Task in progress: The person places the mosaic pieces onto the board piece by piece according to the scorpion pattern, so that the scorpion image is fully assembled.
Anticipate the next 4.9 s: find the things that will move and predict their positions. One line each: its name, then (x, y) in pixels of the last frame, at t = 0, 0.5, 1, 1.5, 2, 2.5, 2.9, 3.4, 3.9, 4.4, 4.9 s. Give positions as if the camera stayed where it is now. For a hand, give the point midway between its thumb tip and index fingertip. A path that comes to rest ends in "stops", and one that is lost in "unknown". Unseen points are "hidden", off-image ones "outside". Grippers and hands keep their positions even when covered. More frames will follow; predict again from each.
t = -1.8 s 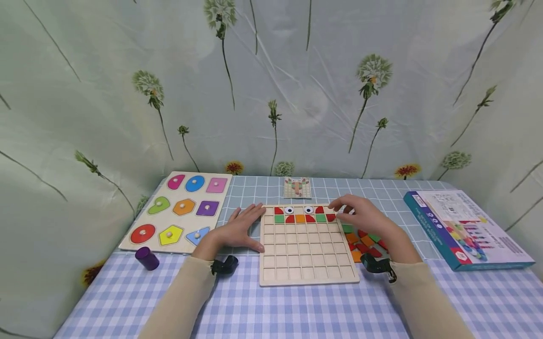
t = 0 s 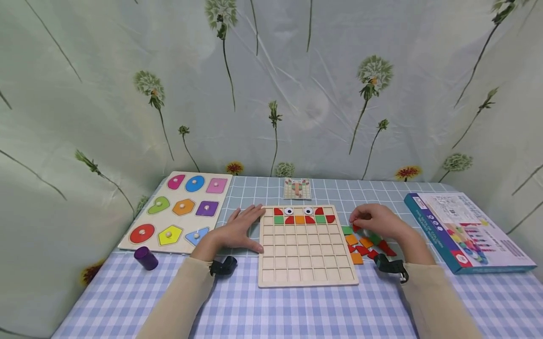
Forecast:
red quarter-circle mosaic piece: (356, 227) (341, 222) (327, 217) (308, 221) (291, 225) (279, 222) (272, 221) stops
right hand: (350, 225) (334, 218) (320, 221) (303, 224) (286, 228) (273, 226) (268, 225) stops

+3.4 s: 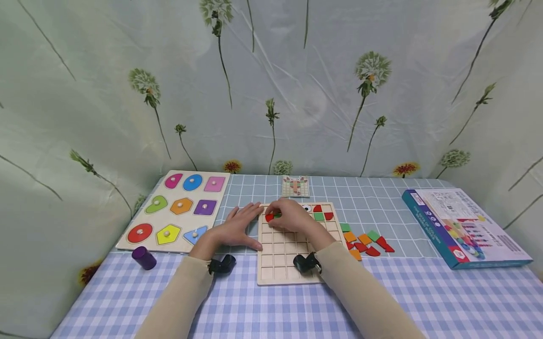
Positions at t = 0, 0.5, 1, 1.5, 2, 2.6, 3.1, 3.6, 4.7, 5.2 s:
right hand: (265, 221) (266, 221) (265, 220) (264, 220) (264, 219) (267, 218) (279, 215) (308, 211) (339, 227) (342, 231)

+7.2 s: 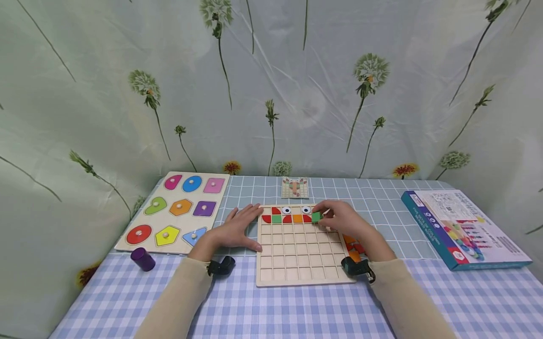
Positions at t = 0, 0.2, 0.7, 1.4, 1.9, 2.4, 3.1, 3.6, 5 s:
green square mosaic piece: (316, 217) (312, 218) (303, 223) (298, 226) stops
right hand: (313, 219) (310, 220) (301, 225) (298, 229) (299, 227) (299, 225) (328, 226) (341, 229) (305, 230)

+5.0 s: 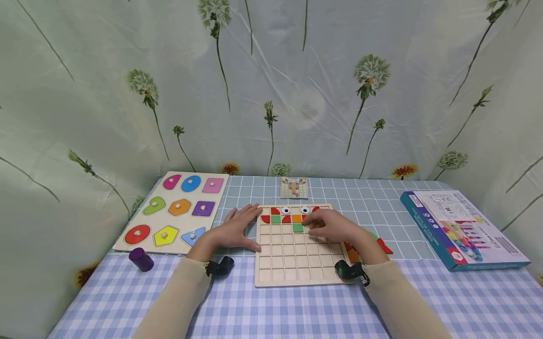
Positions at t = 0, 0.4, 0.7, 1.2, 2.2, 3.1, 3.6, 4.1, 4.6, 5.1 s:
green square mosaic piece: (298, 228) (298, 228) (298, 227) (298, 228) (287, 228) stops
orange square mosaic piece: (347, 238) (347, 238) (347, 238) (347, 238) (347, 238) (347, 238) (347, 238) (347, 238) (345, 231) (343, 220)
right hand: (304, 230) (302, 230) (301, 229) (299, 228) (287, 228) (306, 219) (332, 223) (345, 240) (343, 234) (340, 221)

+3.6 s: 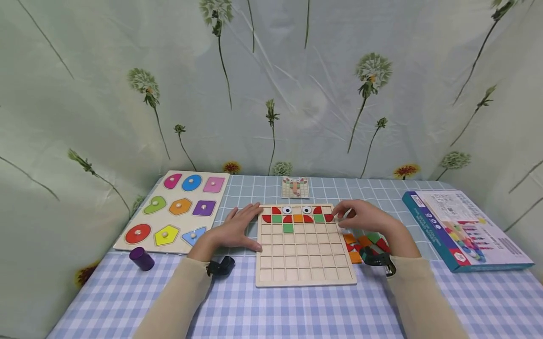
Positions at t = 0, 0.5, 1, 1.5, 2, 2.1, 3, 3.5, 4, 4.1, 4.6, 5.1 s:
orange square mosaic piece: (349, 238) (349, 238) (346, 231) (344, 219) (331, 217) (328, 217) (307, 224) (302, 227) stops
right hand: (333, 222) (346, 240) (345, 234) (341, 220) (329, 217) (326, 218) (304, 225) (301, 228) (299, 230) (299, 230) (299, 230) (305, 229)

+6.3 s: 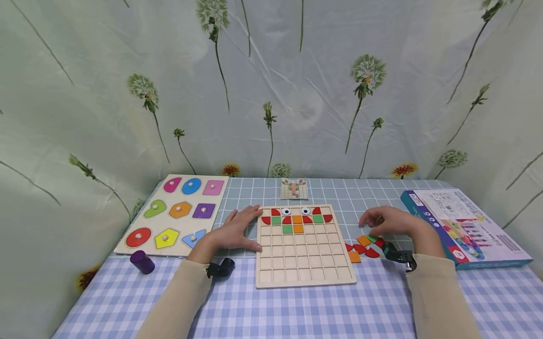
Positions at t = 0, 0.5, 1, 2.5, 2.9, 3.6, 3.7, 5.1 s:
green square mosaic piece: (372, 237) (369, 233) (359, 225) (334, 215) (320, 220) (310, 227) stops
right hand: (363, 234) (364, 233) (358, 225) (330, 216) (318, 221) (306, 227) (305, 227) (311, 225)

